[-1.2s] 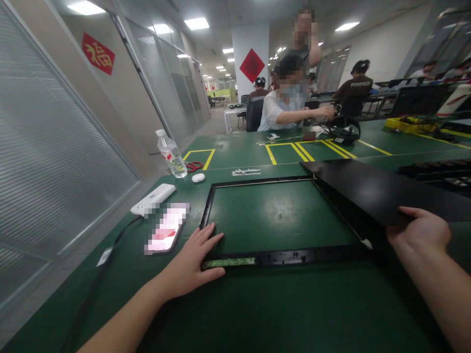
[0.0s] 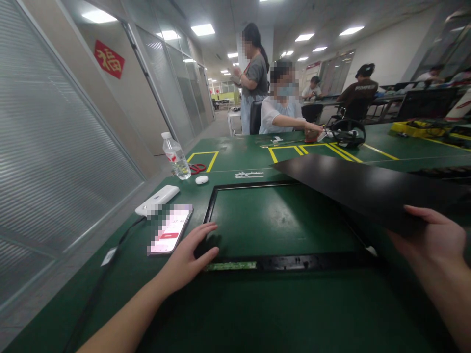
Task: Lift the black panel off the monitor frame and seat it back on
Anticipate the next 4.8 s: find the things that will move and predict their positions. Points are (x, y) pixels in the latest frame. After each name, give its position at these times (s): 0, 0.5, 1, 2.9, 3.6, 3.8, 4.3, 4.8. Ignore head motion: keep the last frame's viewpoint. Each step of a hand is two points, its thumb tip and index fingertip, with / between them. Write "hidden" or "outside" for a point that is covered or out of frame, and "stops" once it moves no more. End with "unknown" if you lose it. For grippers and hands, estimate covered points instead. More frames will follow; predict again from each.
flat black panel: (338, 202) (313, 205) (289, 219) (272, 215) (272, 214) (272, 215) stops
left hand: (215, 248)/(218, 226) (198, 223)/(200, 215) (196, 234)/(202, 219) (209, 230)/(210, 217) unknown

